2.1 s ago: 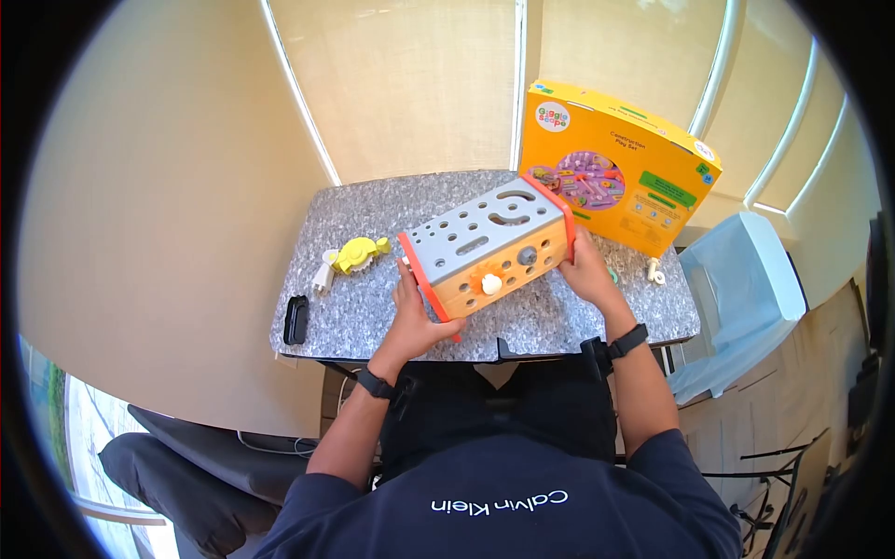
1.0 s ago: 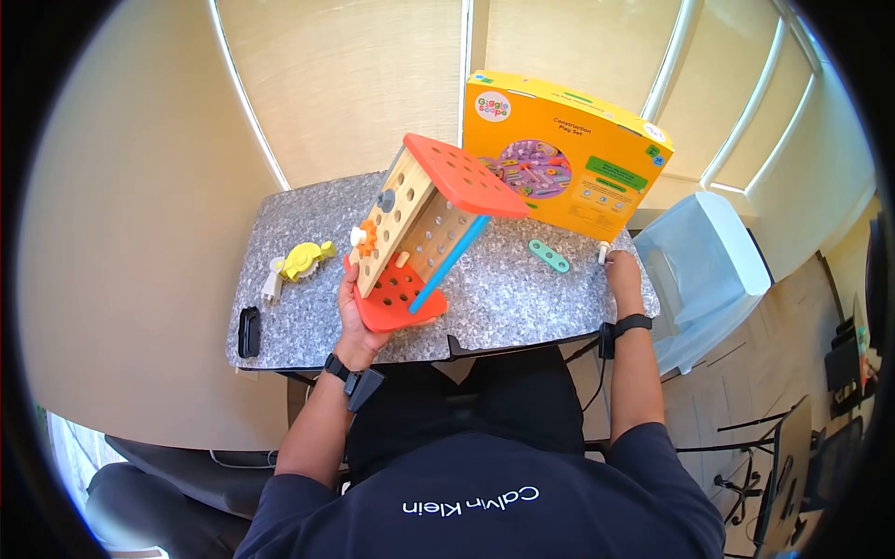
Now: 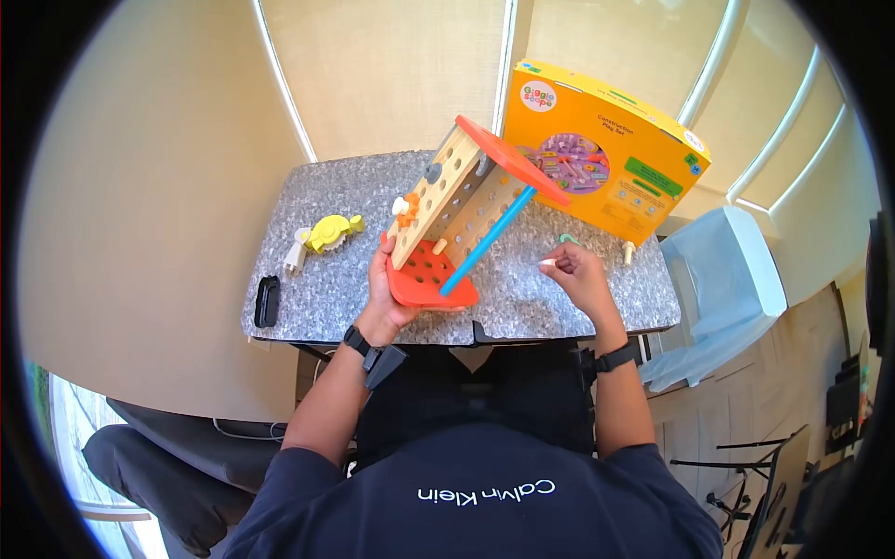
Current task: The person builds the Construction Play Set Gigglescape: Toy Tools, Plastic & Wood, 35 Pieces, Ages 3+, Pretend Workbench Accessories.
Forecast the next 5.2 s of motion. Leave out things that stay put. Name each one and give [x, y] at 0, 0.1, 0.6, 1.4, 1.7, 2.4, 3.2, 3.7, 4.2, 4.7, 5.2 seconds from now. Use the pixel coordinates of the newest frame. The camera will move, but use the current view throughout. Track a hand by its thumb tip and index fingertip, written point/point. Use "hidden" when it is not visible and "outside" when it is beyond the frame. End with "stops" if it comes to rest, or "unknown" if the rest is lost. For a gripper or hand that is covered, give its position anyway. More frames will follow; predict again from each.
small white toy nut: [548, 261] [565, 253] [576, 240] [591, 222] [546, 243] [461, 242] [458, 237] [442, 241] stops
cream toy bolt: [628, 253] [628, 253] [638, 252] [576, 227] [567, 231] stops
right hand: [544, 266]/[549, 256] [558, 254]/[560, 251] [640, 252]/[650, 264] [587, 220]/[589, 216] [549, 243]/[553, 233] [464, 242]/[459, 231] [465, 241]/[455, 229] [442, 236]/[440, 233] [441, 231]/[444, 222] stops

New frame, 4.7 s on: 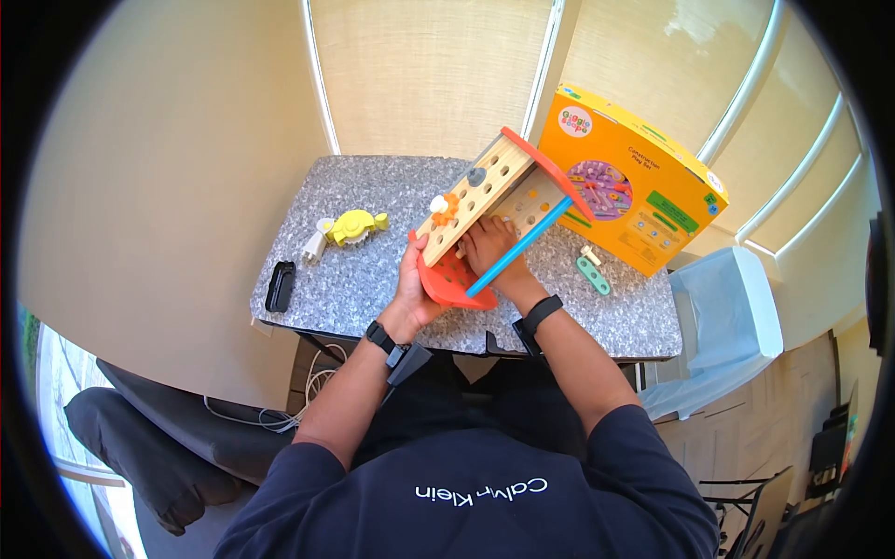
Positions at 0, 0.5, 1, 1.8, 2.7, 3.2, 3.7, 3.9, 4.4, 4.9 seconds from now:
right hand: [468, 236]/[472, 227] [470, 239]/[471, 233] [470, 245]/[469, 230] [472, 243]/[466, 232] [471, 243]/[465, 236] [472, 250]/[462, 233] [468, 246]/[466, 233] [471, 255]/[466, 241] stops

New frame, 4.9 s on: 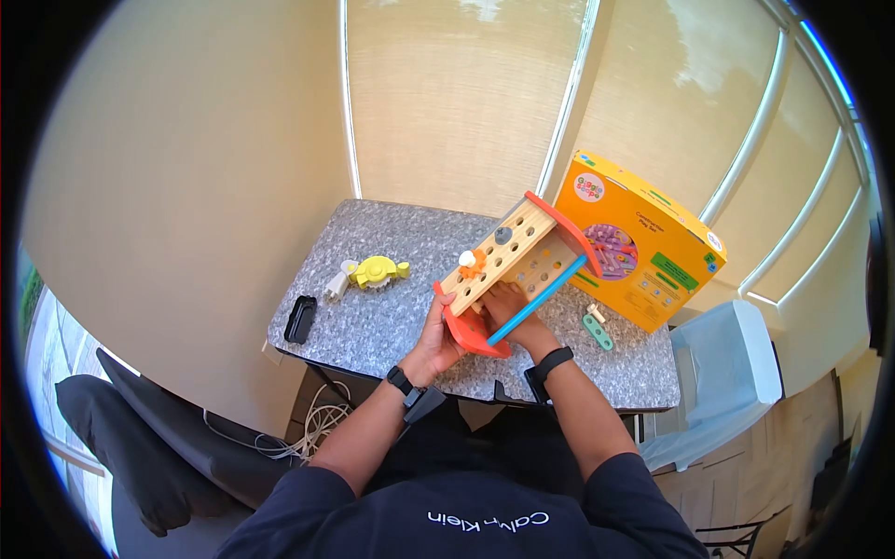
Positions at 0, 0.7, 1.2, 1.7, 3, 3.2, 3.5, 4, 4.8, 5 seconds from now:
wooden toy workbench with red ends: [517, 273] [515, 273] [511, 274] [505, 278] [509, 311] stops
cream toy bolt: [596, 313] [596, 313] [596, 313] [596, 313] [596, 313] [596, 313] [592, 309] [605, 275] [574, 294] [573, 296]
left hand: [451, 288]/[477, 289] [449, 291]/[477, 292] [445, 295]/[479, 299] [434, 297]/[470, 292] [456, 354]/[430, 282] [456, 354]/[429, 283] [435, 328]/[422, 281] [483, 307]/[476, 266] stops
right hand: [485, 308]/[478, 289] [481, 305]/[474, 289] [474, 306]/[469, 293] [563, 305]/[564, 289] [567, 323]/[569, 296] [586, 336]/[580, 310] [590, 313]/[589, 302] [606, 276]/[609, 263] [582, 289]/[574, 278] [581, 290]/[576, 281]

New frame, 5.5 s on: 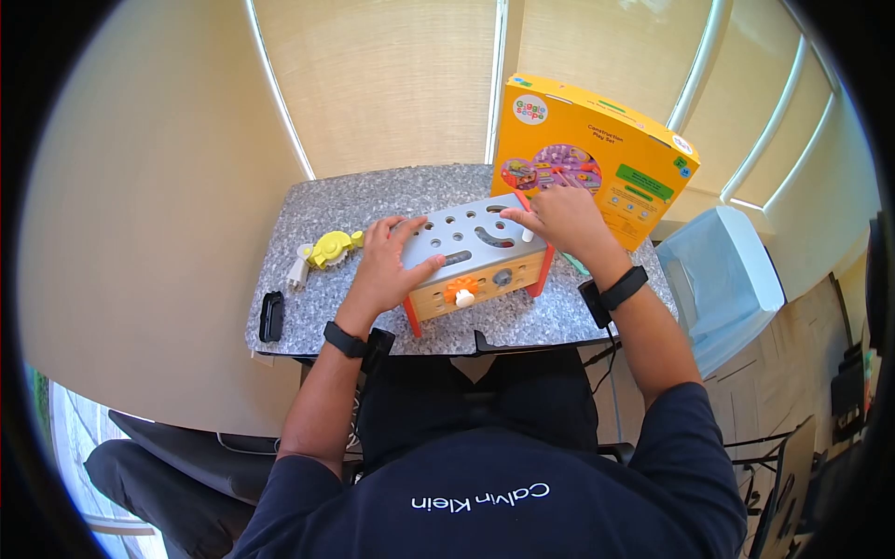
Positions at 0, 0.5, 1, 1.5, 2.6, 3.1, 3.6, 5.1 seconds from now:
teal three-hole strip: [576, 263] [576, 263] [576, 263] [576, 263] [576, 263] [576, 263] [576, 263] [415, 268]
yellow toy clamp with white screw: [327, 250] [327, 250] [327, 250] [327, 250] [327, 250] [327, 250] [327, 250] [346, 243]
right hand: [506, 209]/[548, 221] [521, 215]/[530, 211] [526, 217]/[533, 211] [519, 207]/[534, 205] [514, 222]/[536, 212] [525, 230]/[527, 219] [568, 198]/[578, 206] [440, 263]/[442, 247]

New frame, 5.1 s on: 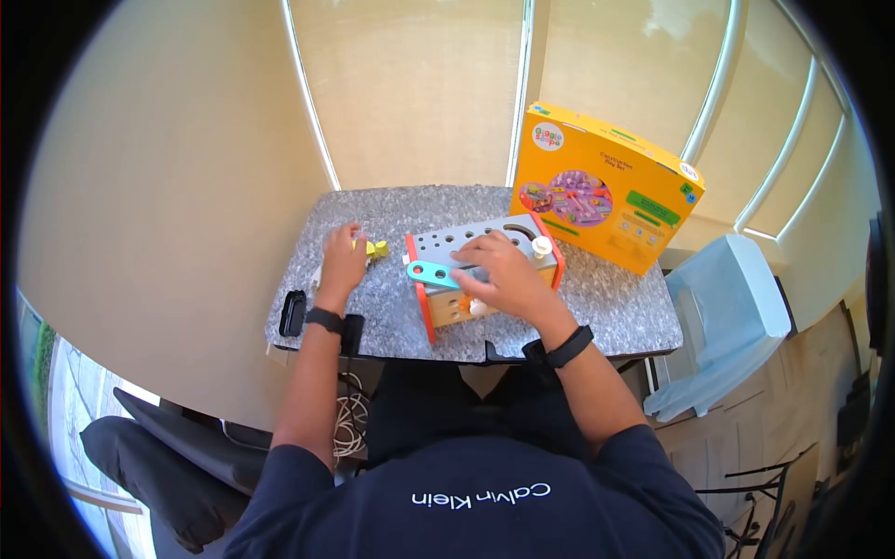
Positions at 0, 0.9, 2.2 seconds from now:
yellow toy clamp with white screw: [371, 250] [358, 198] [433, 230]
left hand: [362, 230]/[357, 223] [359, 213]/[356, 186] [432, 233]/[437, 195]
right hand: [458, 271]/[461, 257] [479, 245]/[486, 263] [489, 244]/[470, 211]

